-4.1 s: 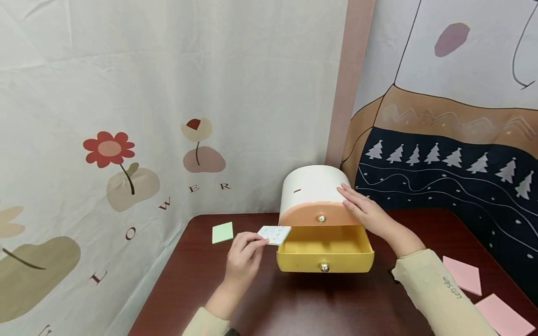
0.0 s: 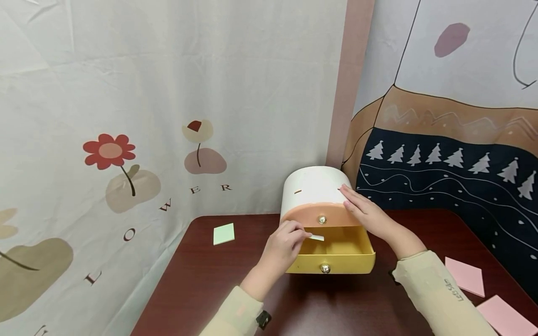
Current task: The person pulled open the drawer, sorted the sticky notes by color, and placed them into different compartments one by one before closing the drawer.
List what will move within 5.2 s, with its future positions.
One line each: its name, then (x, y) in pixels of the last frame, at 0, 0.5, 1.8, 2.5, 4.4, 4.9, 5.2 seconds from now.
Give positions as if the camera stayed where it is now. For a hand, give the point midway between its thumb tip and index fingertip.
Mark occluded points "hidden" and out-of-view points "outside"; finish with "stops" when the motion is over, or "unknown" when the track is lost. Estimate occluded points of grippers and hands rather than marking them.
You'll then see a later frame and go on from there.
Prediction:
white patterned sticky note pad: (314, 237) (312, 243) (312, 243) (308, 248) stops
left hand: (301, 237) (299, 240) (303, 243) (300, 239) (242, 228) (232, 230) (226, 231)

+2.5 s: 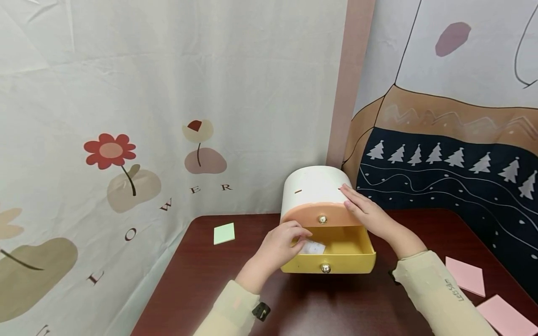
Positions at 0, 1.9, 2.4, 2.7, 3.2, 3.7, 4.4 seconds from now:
left hand: (300, 239) (242, 228) (232, 230) (226, 230) (229, 239) (230, 242) (231, 249)

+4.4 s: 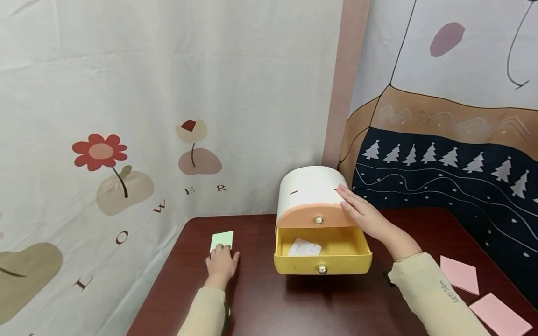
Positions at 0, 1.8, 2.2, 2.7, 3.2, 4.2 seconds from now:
left hand: (227, 250) (213, 253) (214, 258) (213, 254) (215, 256) (213, 244)

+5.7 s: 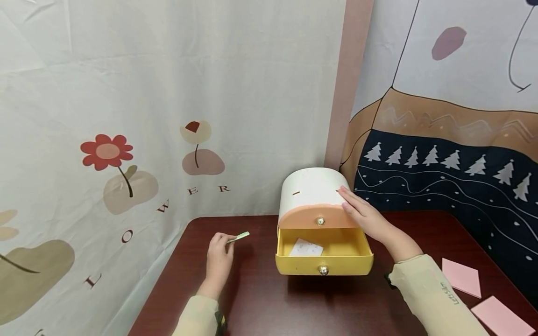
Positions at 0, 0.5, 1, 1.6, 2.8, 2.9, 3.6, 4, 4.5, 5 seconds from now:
green sticky note pad: (238, 237) (242, 235) (246, 232) (262, 229) (279, 235) (282, 236) (297, 240) (301, 241) (306, 240) (312, 239)
left hand: (226, 241) (230, 243) (233, 241) (249, 237) (265, 245) (268, 245) (284, 247) (289, 247) (294, 243) (300, 240)

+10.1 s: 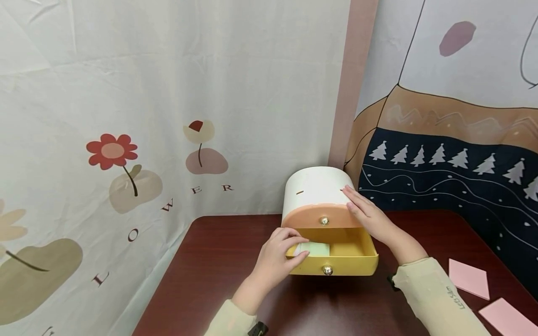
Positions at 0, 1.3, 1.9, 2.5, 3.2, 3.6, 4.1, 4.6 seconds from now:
yellow drawer: (329, 259) (328, 259) (328, 256) (328, 249) (327, 244) (326, 242) stops
left hand: (301, 248) (295, 260) (296, 256) (296, 249) (297, 241) (296, 239) stops

